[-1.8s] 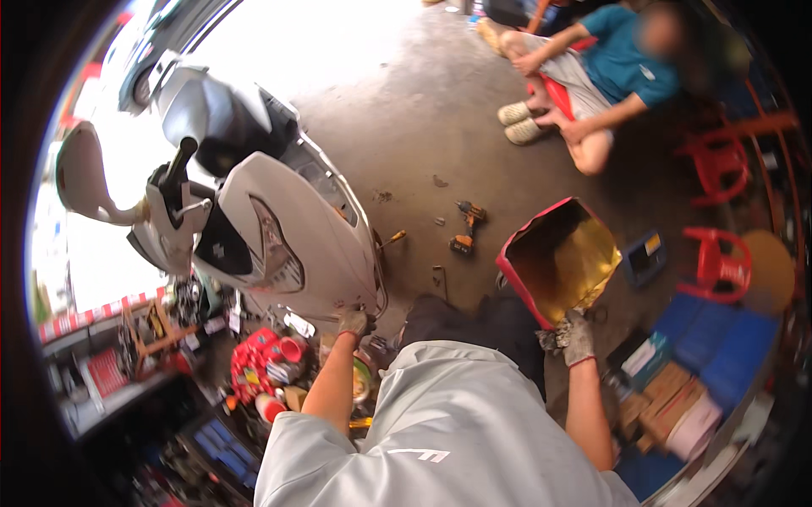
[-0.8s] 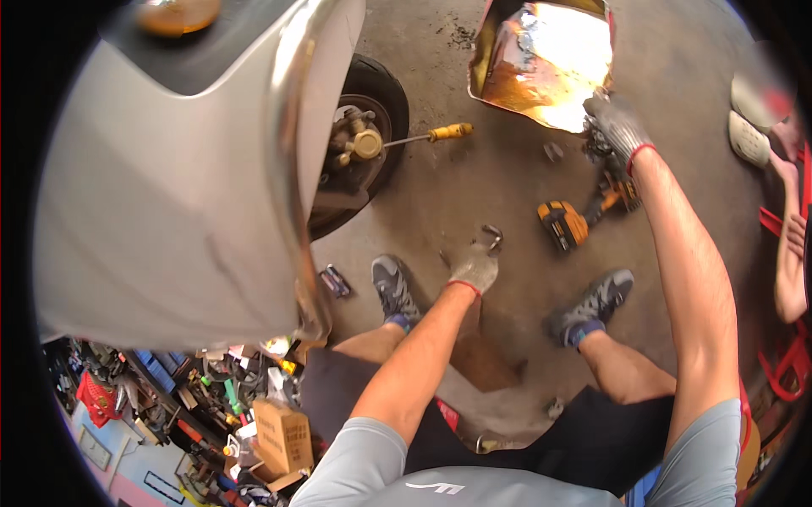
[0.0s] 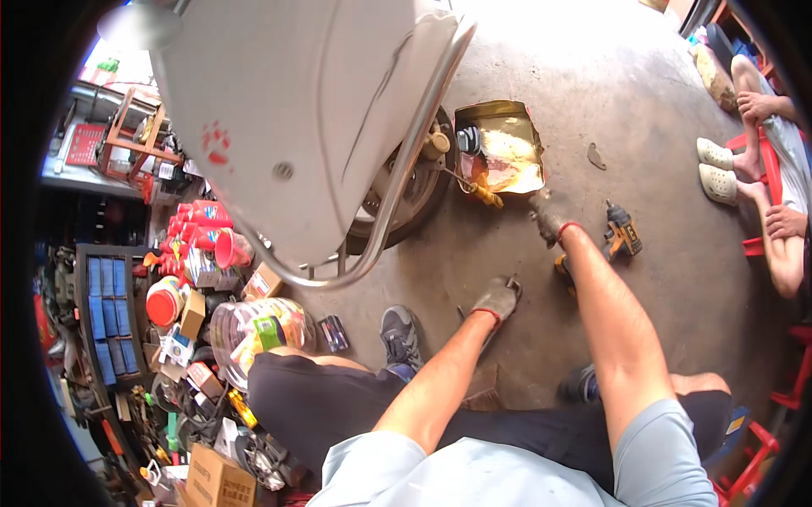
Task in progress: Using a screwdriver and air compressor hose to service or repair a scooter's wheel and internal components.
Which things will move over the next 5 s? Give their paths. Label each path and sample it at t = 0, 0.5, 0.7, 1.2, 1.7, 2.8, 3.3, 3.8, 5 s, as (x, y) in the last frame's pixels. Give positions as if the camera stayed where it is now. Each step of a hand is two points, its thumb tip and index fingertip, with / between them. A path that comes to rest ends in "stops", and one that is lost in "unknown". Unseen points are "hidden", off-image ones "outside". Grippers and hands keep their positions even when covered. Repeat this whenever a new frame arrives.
yellow-handled screwdriver: (478, 190) (478, 190) (478, 190) (478, 190) (478, 190) (515, 202) (498, 206) (506, 208) (517, 220)
crumpled dirty rag: (543, 223) (525, 326) stops
slim straight silver wrench: hidden (477, 276) (483, 273) (490, 272) (520, 265) (522, 272) stops
left hand: (511, 288)/(512, 285) (482, 270)/(482, 271) (486, 269)/(484, 270) (487, 265)/(484, 268) (413, 156)/(396, 138) (407, 145)/(413, 136) (392, 141)/(416, 125) (425, 162)/(426, 147) (444, 149)/(435, 126)
right hand: (532, 202)/(535, 213) (519, 304)/(521, 314) (515, 306)/(518, 314) (493, 286)/(496, 283) (513, 256)/(517, 250) (505, 200)/(497, 190) (505, 213)/(487, 198) (499, 215)/(487, 200) (530, 250)/(521, 228)

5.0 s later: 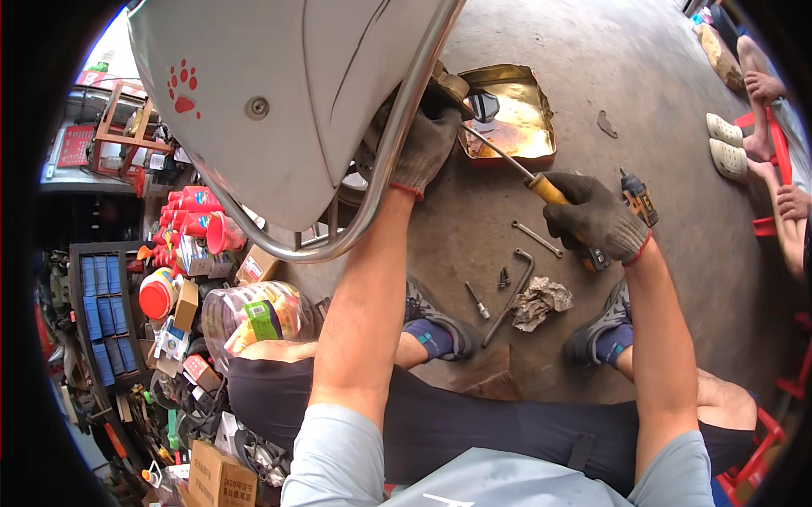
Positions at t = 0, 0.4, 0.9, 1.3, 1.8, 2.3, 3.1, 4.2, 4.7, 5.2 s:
yellow-handled screwdriver: (533, 181) (544, 171) (546, 172) (541, 173) (531, 187) (524, 193) (518, 196) (527, 193) (539, 185) (572, 174)
brass-colored brake caliper: (445, 91) (452, 87) (449, 85) (442, 89) (437, 92) (434, 95) (429, 93) (436, 95) (446, 92) (447, 93)
left hand: (449, 104)/(438, 80) (465, 101)/(441, 68) (451, 107)/(432, 75) (453, 113)/(433, 85) (436, 101)/(426, 71) (422, 97)/(429, 69) (435, 94)/(429, 79) (454, 107)/(445, 83) (461, 112)/(439, 72) (466, 110)/(436, 69)
right hand: (551, 212)/(538, 190) (560, 206)/(553, 190) (576, 204)/(554, 186) (564, 196)/(542, 188) (551, 216)/(527, 206) (534, 224)/(509, 219) (524, 235)/(514, 233) (531, 233)/(527, 235) (545, 208)/(542, 219) (582, 204)/(579, 199)

